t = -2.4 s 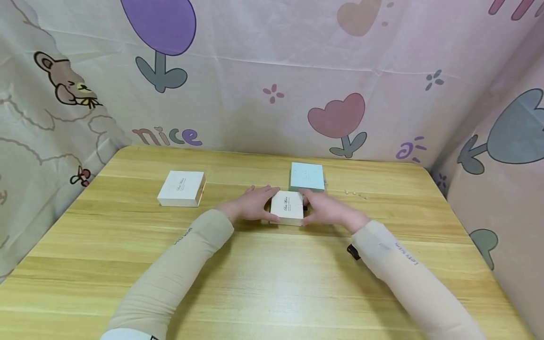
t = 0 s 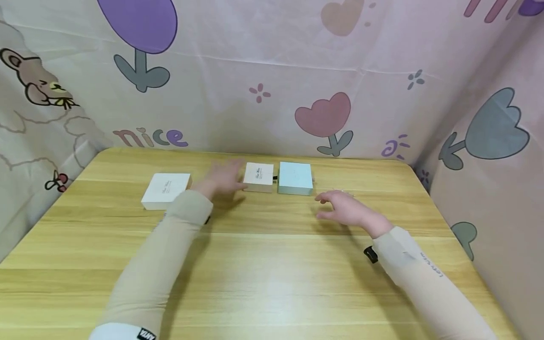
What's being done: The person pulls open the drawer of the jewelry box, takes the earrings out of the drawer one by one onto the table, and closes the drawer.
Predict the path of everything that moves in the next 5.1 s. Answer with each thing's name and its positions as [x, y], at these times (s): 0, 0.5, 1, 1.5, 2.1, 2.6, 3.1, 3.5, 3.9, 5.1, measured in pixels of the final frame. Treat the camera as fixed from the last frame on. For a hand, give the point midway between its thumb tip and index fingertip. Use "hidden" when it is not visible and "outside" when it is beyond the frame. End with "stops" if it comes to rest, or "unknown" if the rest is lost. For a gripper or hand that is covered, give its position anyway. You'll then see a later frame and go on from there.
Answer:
larger white jewelry box with drawer: [166, 190] [171, 190] [179, 196] [212, 206] [246, 210] [252, 211] [273, 211] [287, 210] stops
left hand: [239, 173] [160, 190] [174, 196] [209, 207] [241, 218] [247, 212] [268, 212] [281, 210] [274, 208] unknown

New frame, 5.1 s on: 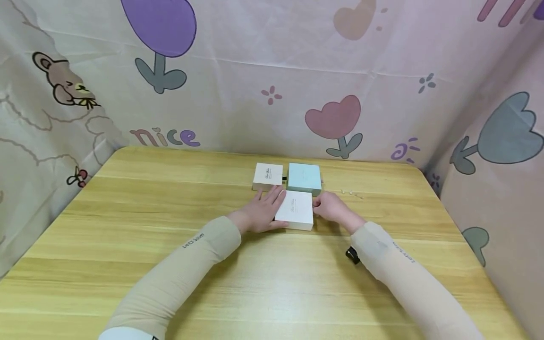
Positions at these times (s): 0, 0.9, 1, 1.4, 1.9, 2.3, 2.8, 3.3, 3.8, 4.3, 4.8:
silver flower earring: hidden hidden [315, 206] [315, 206] [315, 206] [315, 206] [315, 206] [316, 207] [325, 203] [348, 193] [349, 197]
right hand: [312, 213] [325, 216] [326, 216] [330, 215] [333, 215] [333, 212] [317, 205] [319, 210] [322, 201] [347, 190] [347, 197]

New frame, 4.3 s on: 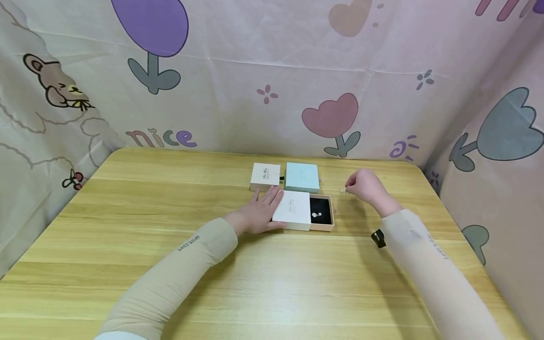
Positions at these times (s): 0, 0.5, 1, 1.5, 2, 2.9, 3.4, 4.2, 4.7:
silver flower earring: [315, 214] [315, 214] [315, 214] [315, 214] [315, 214] [316, 214] [342, 196] [356, 203] [357, 204]
right hand: [344, 190] [345, 197] [350, 199] [345, 187] [315, 214] [318, 217] [339, 195] [357, 204] [358, 207]

